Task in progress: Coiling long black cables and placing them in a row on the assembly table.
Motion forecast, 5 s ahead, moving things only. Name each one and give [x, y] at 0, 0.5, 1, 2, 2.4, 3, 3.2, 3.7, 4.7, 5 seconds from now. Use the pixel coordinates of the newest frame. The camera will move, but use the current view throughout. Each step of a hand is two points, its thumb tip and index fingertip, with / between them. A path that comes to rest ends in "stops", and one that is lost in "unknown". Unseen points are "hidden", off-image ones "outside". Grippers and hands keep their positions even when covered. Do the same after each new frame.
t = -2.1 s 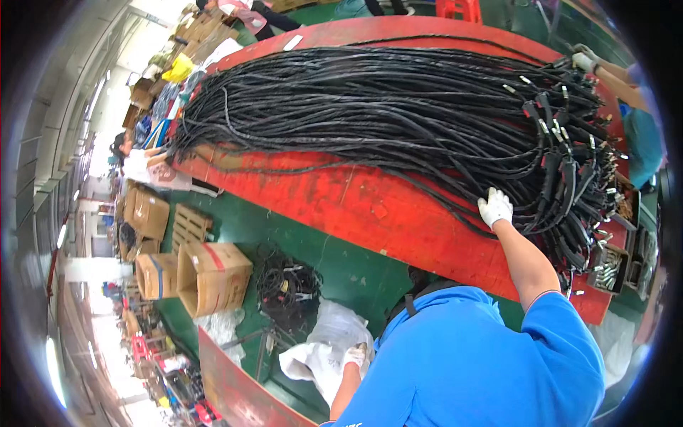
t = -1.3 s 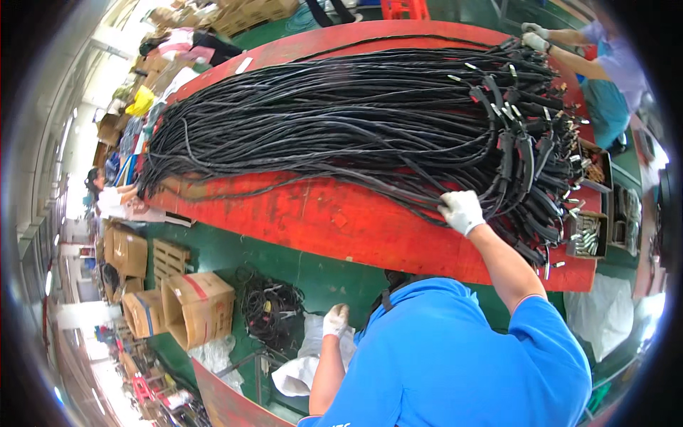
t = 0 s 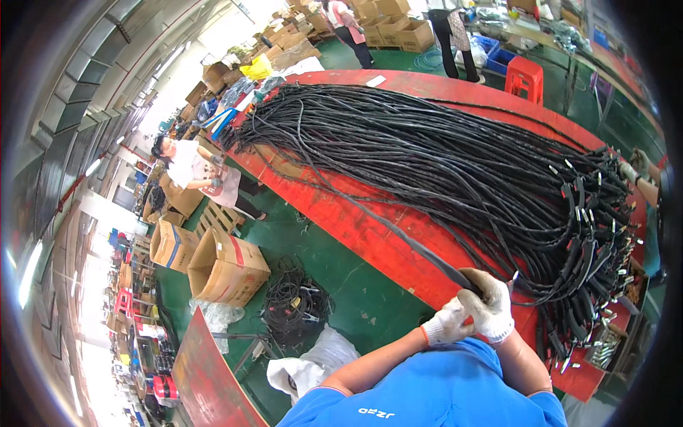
black welding torch cable: [443, 267] [463, 187] [401, 180] [422, 277] [429, 253] [444, 250] [455, 258] [462, 251] [493, 248] [493, 263]
left hand: [477, 323]/[483, 306] [466, 303]/[465, 300] [351, 244]/[368, 251] [404, 335]/[404, 341] [387, 322]/[389, 328] [396, 313]/[398, 318] [414, 325]/[411, 331] [429, 338]/[427, 339] [472, 318]/[473, 315] [471, 324]/[467, 328]
right hand: [462, 296]/[460, 275] [488, 229]/[479, 215] [466, 244]/[461, 238] [417, 264]/[419, 256] [441, 270]/[446, 244] [469, 335]/[483, 326] [468, 322]/[481, 312] [455, 309]/[467, 297] [505, 308]/[511, 301] [485, 262]/[496, 239]

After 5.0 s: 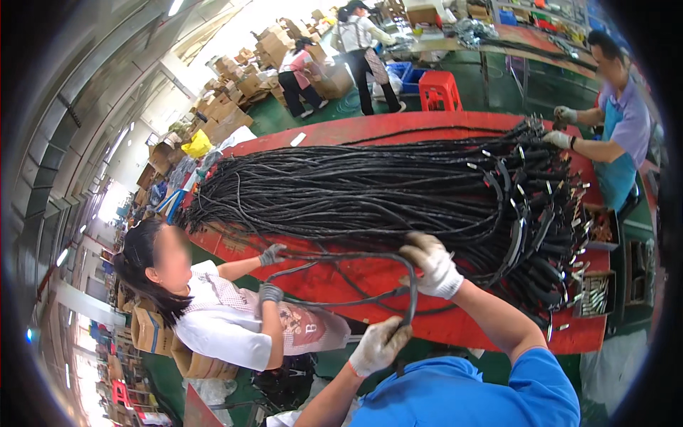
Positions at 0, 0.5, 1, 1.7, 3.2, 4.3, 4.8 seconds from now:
black welding torch cable: [410, 272] [399, 284] [408, 294] [349, 304] [269, 351] [281, 328] [278, 316]
left hand: [407, 331]/[407, 335] [396, 388]/[384, 382] [339, 395]/[333, 391] [306, 392]/[320, 383] [217, 426]/[227, 419] [273, 332]/[286, 335] [246, 316]/[265, 319]
right hand: [407, 274]/[406, 250] [386, 242]/[395, 235] [429, 185]/[436, 187] [371, 232]/[373, 231] [382, 276]/[371, 268] [298, 341]/[302, 342] [254, 319]/[254, 308]

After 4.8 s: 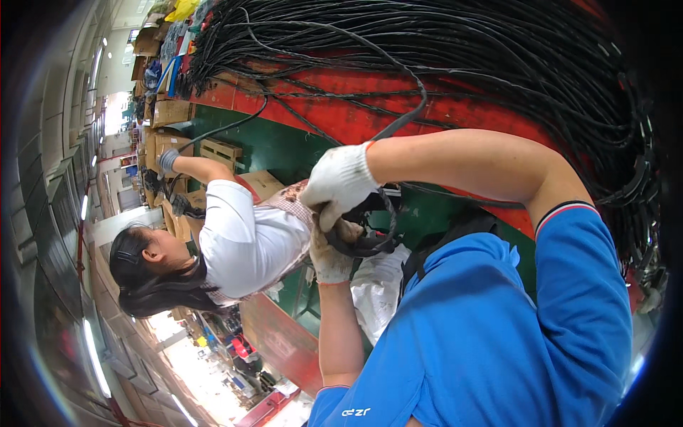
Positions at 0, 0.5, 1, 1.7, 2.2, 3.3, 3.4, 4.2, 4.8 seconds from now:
black welding torch cable: [363, 213] [324, 232] [306, 257] [283, 281] [261, 267] [242, 156] [242, 153] [253, 136] [258, 143]
left hand: [308, 219]/[338, 217] [253, 267]/[282, 249] [265, 285]/[286, 271] [244, 311]/[257, 302] [229, 300]/[244, 290] [222, 150]/[238, 153] [224, 146]/[240, 149] [249, 147]/[256, 151] [263, 171]/[269, 170]
right hand: [328, 230]/[320, 206] [298, 212]/[286, 200] [272, 230]/[264, 224] [296, 203]/[291, 194] [309, 164]/[306, 155] [269, 148]/[267, 147] [268, 149]/[265, 148] [248, 72]/[256, 78] [258, 43]/[256, 50]

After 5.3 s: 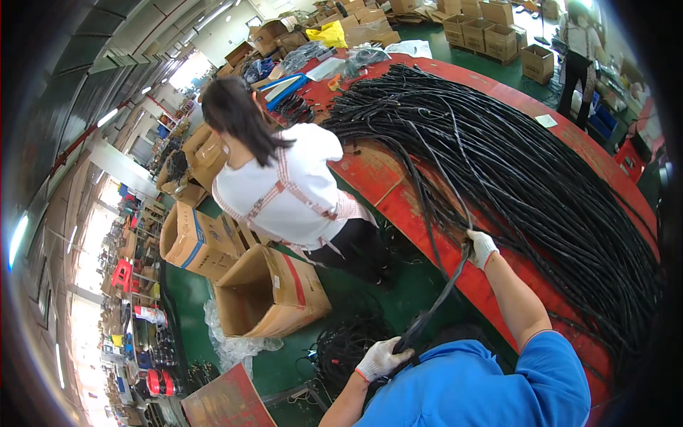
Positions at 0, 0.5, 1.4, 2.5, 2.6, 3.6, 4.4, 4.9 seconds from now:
black welding torch cable: [416, 329] [388, 302] [362, 219] [283, 208] [273, 211] [267, 211] [370, 184] [375, 184]
left hand: [413, 352]/[407, 348] [385, 318]/[378, 319] [363, 270]/[355, 267] [247, 209]/[258, 217] [244, 214]/[254, 221] [235, 212]/[244, 220] [367, 167]/[369, 187] [371, 171]/[372, 180]
right hand: [469, 230]/[465, 235] [455, 199]/[468, 196] [408, 126]/[407, 133] [409, 218]/[416, 219] [415, 213]/[422, 209] [379, 177]/[375, 173] [370, 216]/[369, 213] [391, 169]/[387, 158]

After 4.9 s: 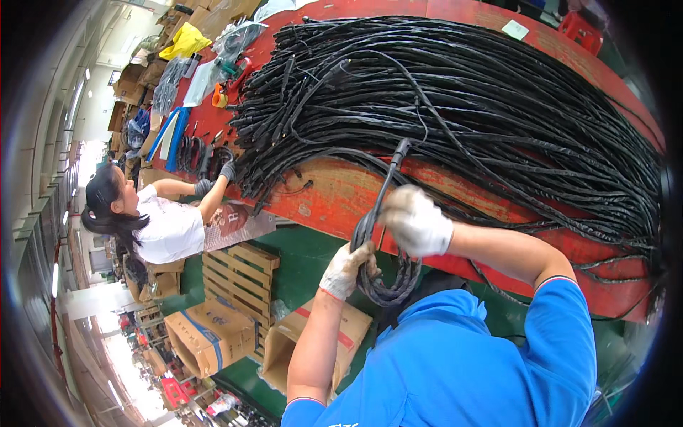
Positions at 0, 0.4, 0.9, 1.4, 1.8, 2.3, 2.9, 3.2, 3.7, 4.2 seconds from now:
black welding torch cable: [384, 256] [345, 255] [318, 235] [313, 240] [304, 233] [329, 234] [362, 228] [349, 227] [344, 226] [343, 211]
left hand: [370, 243]/[374, 249] [327, 261]/[328, 260] [308, 250]/[312, 240] [324, 247]/[323, 237] [307, 239]/[307, 235] [330, 252]/[330, 240] [360, 267]/[361, 253] [358, 268]/[353, 257] [331, 257]/[328, 256] [328, 233]/[329, 230]
right hand: [398, 230]/[387, 220] [390, 173]/[385, 155] [342, 213]/[354, 215] [377, 228]/[385, 207] [384, 256]/[389, 240] [342, 223]/[349, 207] [380, 247]/[383, 239] [426, 224]/[425, 223] [374, 213]/[399, 206] [374, 216]/[391, 195]

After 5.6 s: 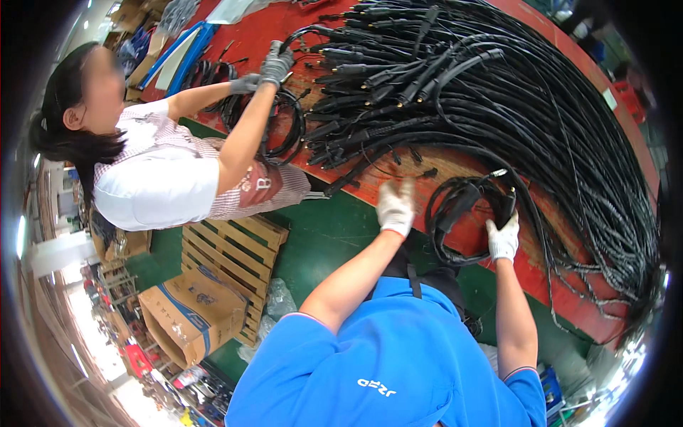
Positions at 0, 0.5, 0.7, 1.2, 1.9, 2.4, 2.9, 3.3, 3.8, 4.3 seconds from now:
black welding torch cable: [470, 219] [466, 215] [466, 215] [466, 215] [466, 215] [465, 233] [458, 220] [363, 149] [365, 149] [383, 166]
left hand: [409, 183]/[396, 183] [332, 139]/[346, 137] [343, 119]/[353, 120] [353, 89]/[361, 91] [364, 55]/[372, 73] [402, 134]/[390, 141] [437, 228]/[430, 191] [341, 154]/[332, 133] [361, 178]/[350, 158] [444, 233]/[444, 209]
right hand: [491, 222]/[518, 210] [462, 186]/[474, 170] [448, 157]/[448, 165] [470, 131]/[462, 136] [479, 122]/[473, 130] [489, 244]/[511, 248] [471, 238]/[499, 233] [389, 184]/[405, 173] [489, 306]/[492, 302] [463, 354]/[460, 351]

